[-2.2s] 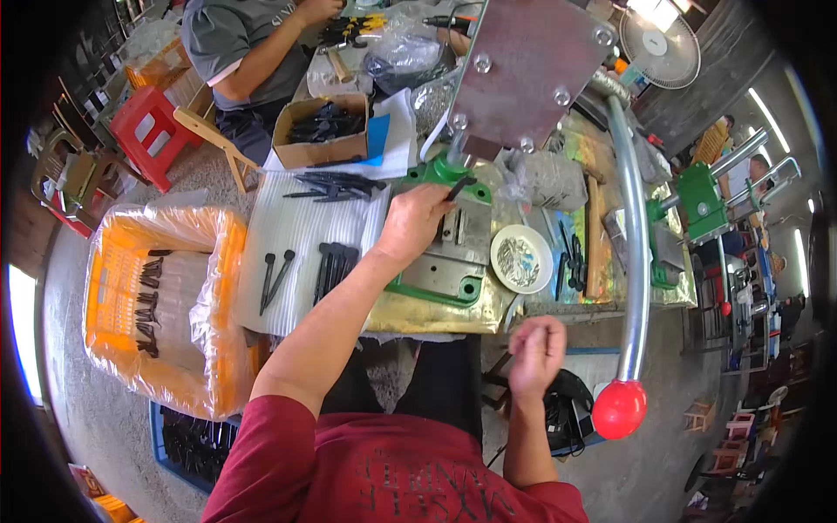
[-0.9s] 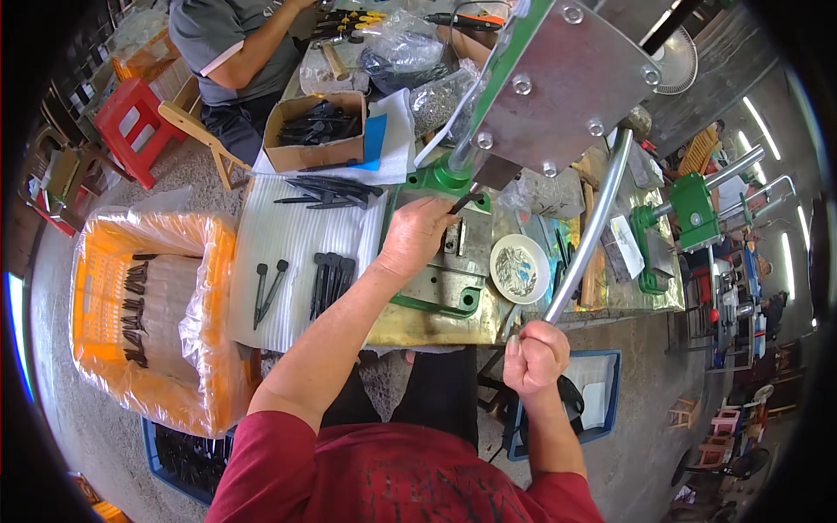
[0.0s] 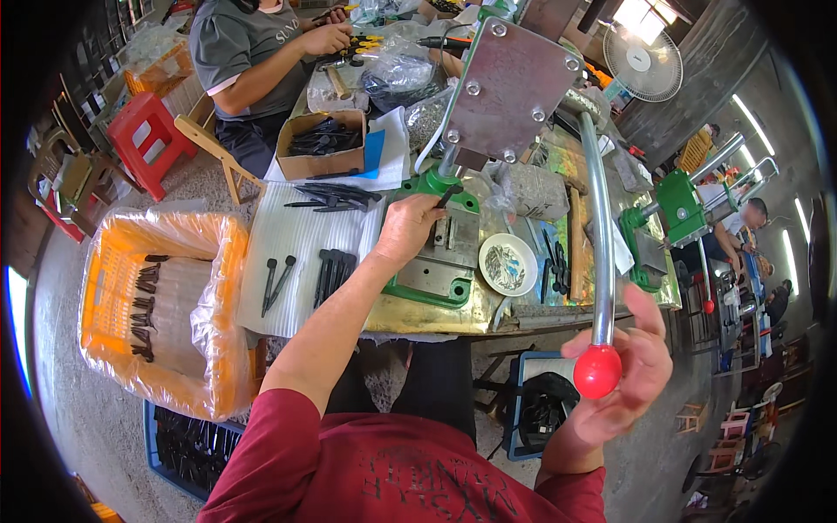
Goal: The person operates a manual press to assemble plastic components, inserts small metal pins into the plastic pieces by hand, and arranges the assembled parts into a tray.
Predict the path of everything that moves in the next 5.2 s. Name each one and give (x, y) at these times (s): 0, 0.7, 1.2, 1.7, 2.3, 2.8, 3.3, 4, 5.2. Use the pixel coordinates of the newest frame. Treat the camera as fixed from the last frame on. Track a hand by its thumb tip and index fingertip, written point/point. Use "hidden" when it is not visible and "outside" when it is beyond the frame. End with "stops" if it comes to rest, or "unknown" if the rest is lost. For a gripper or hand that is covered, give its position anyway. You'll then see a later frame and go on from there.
steel press lever with red knob: (604, 248) (608, 248) (608, 248) (608, 248) (608, 248) (608, 248) (608, 248) (569, 226) (603, 248)
black plastic piece: (443, 200) (410, 190) (383, 208) (354, 229) (417, 200) (426, 197) (441, 201) (445, 204) (393, 201)
left hand: (442, 213)/(439, 203) (423, 199)/(425, 202) unknown
right hand: (611, 417)/(621, 335) (540, 358)/(533, 345) (479, 363)/(473, 355) (462, 363)/(456, 358) (459, 365)/(453, 360) unknown

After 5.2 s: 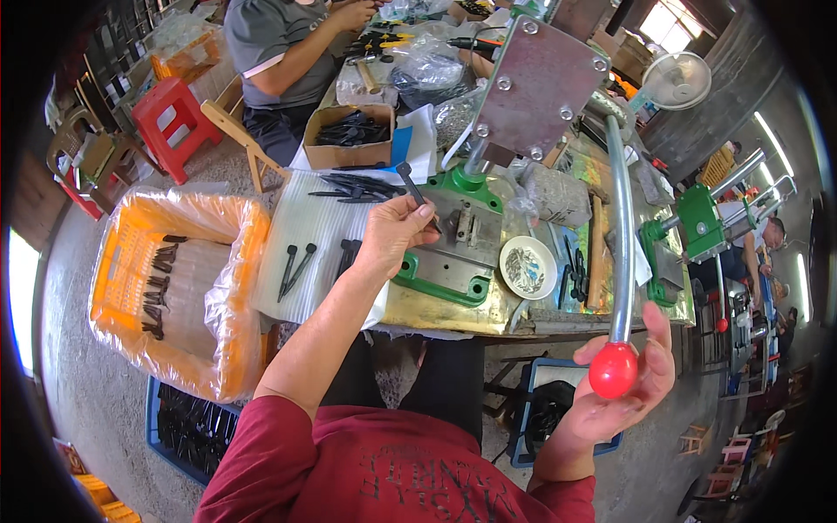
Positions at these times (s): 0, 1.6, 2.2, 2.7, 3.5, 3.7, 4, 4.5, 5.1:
black plastic piece: hidden hidden (346, 193) (374, 245) (454, 350) (444, 352) (443, 353) (442, 352) (440, 319)
left hand: (429, 205)/(433, 207) (352, 251)/(342, 249) (351, 206)/(348, 200) (342, 255)/(340, 249) (444, 362)/(444, 352) (438, 360)/(439, 352) (438, 363)/(439, 354) (437, 365)/(438, 358) (443, 337)/(447, 335)
right hand: (635, 411)/(655, 334) (509, 352)/(503, 342) (486, 350)/(480, 340) (476, 342)/(471, 332) (506, 325)/(502, 319) (541, 280)/(542, 277) (536, 271)/(537, 269) (538, 272)/(539, 265) (544, 271)/(549, 265)

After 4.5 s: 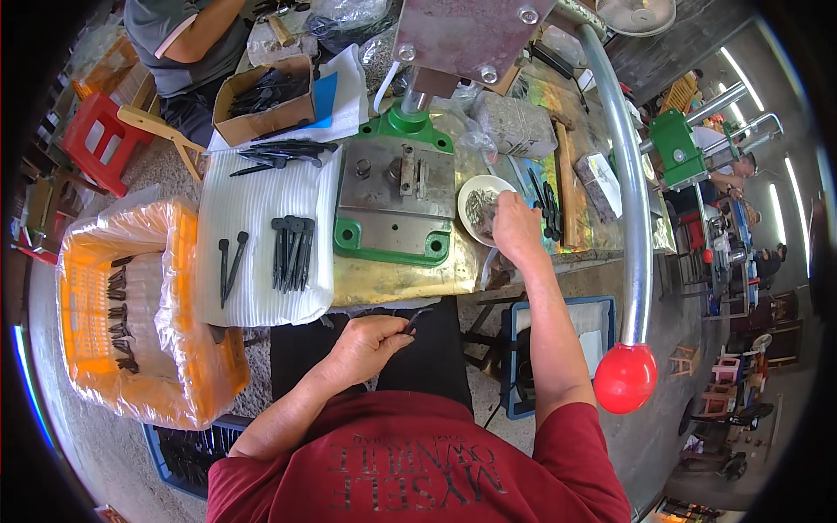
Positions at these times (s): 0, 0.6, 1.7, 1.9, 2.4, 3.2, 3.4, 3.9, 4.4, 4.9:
black plastic piece: (411, 323) (401, 287) (380, 259) (382, 259) (375, 258) (379, 137) (382, 136) (388, 137) (412, 143) (415, 141)
small metal pin: hidden (512, 208) (420, 297) (423, 296) (418, 283) hidden hidden hidden hidden hidden
left hand: (407, 339)/(407, 330) (408, 309)/(411, 304) (391, 270)/(404, 265) (396, 273)/(405, 270) (393, 269)/(401, 265) (390, 155)/(393, 149) (392, 151)/(394, 146) (394, 151)/(397, 146) (411, 160)/(406, 154) (412, 156)/(405, 151)
right hand: (505, 213)/(505, 204) (513, 212)/(518, 205) (428, 292)/(444, 281) (430, 293)/(443, 283) (426, 279)/(440, 268) (456, 288)/(456, 286) (459, 292)/(460, 290) (458, 291)/(459, 289) (595, 284)/(598, 265) (626, 438)/(638, 356)

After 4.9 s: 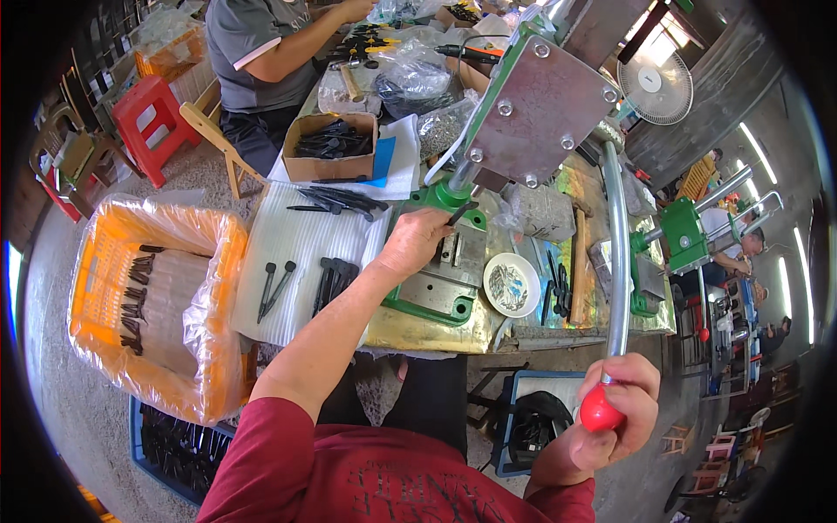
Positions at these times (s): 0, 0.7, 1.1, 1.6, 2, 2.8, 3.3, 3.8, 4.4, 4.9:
steel press lever with red knob: (620, 277) (577, 243) (573, 248) (619, 266) (599, 262) (617, 272) stops
black plastic piece: (456, 216) (459, 220) (457, 215) (455, 215) (452, 218) (439, 198) (377, 217) (311, 243) (327, 283) hidden
left hand: (452, 228)/(447, 222) (452, 232)/(451, 224) (450, 231)/(448, 222) (448, 230)/(445, 223) (448, 228)/(446, 219) (442, 214)/(443, 212) (390, 227)/(398, 225) (320, 265)/(316, 267) (330, 295)/(319, 289) (304, 206)/(303, 198)
right hand: (603, 452)/(615, 396) (501, 341)/(512, 348) (497, 343)/(512, 348) (583, 389)/(587, 387) (524, 367)/(541, 367) (592, 431)/(591, 371) (581, 377)/(568, 352) (518, 369)/(507, 360) (494, 364)/(486, 357) (481, 358)/(471, 356)

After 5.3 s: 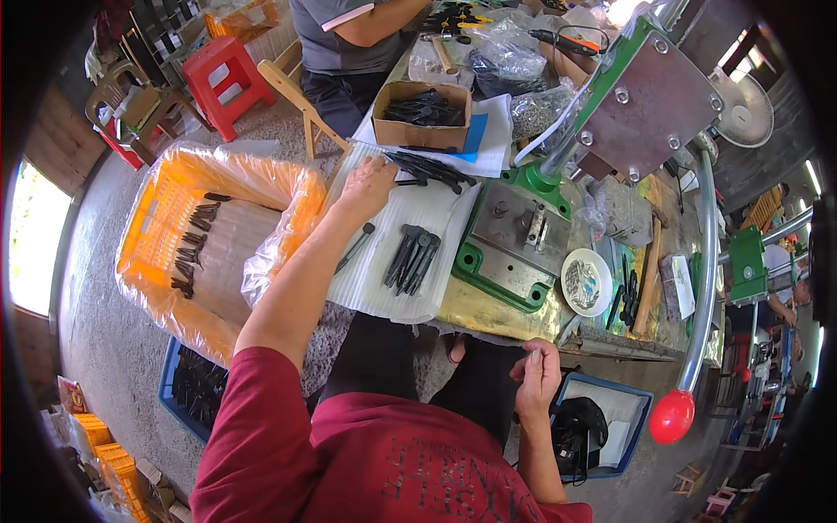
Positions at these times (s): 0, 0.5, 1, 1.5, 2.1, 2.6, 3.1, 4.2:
black plastic piece: (403, 182) (462, 273) (499, 348) (489, 358) stops
left hand: (393, 184)/(390, 176) (434, 269)/(435, 260) (479, 358)/(484, 348) (479, 371)/(481, 363) (478, 374)/(481, 368) stops
right hand: (537, 350)/(528, 346) (520, 340)/(516, 328) (518, 346)/(515, 343) (593, 291)/(594, 288) (588, 287)/(592, 285) (594, 289)/(595, 289) (594, 291)/(593, 285) (600, 279)/(600, 280)

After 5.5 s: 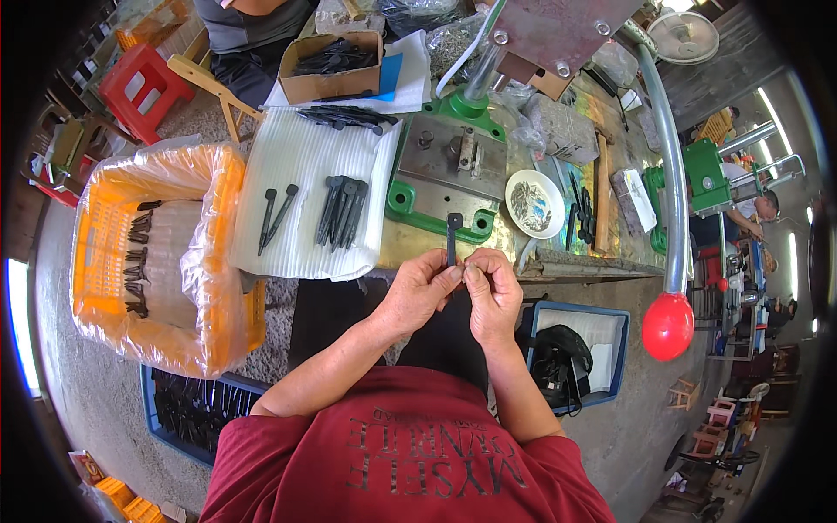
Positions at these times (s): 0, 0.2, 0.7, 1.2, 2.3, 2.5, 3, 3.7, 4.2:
black plastic piece: (452, 245) (453, 249) (443, 248) (426, 245) (422, 246) (418, 235) (425, 156) (445, 114) (462, 119)
left hand: (461, 266)/(466, 269) (460, 272)/(463, 274) (457, 272)/(460, 273) (436, 254)/(444, 249) (442, 260)/(443, 253) (438, 248)/(441, 241) (442, 167)/(446, 161) (454, 127)/(456, 124) (458, 132)/(458, 126)
right hand: (469, 267)/(472, 268) (467, 271)/(474, 269) (470, 271)/(475, 276) (478, 273)/(471, 277) (469, 262)/(464, 268) (465, 255)/(460, 259) (481, 252)/(466, 256) (490, 282)/(478, 290) (491, 283)/(480, 291)

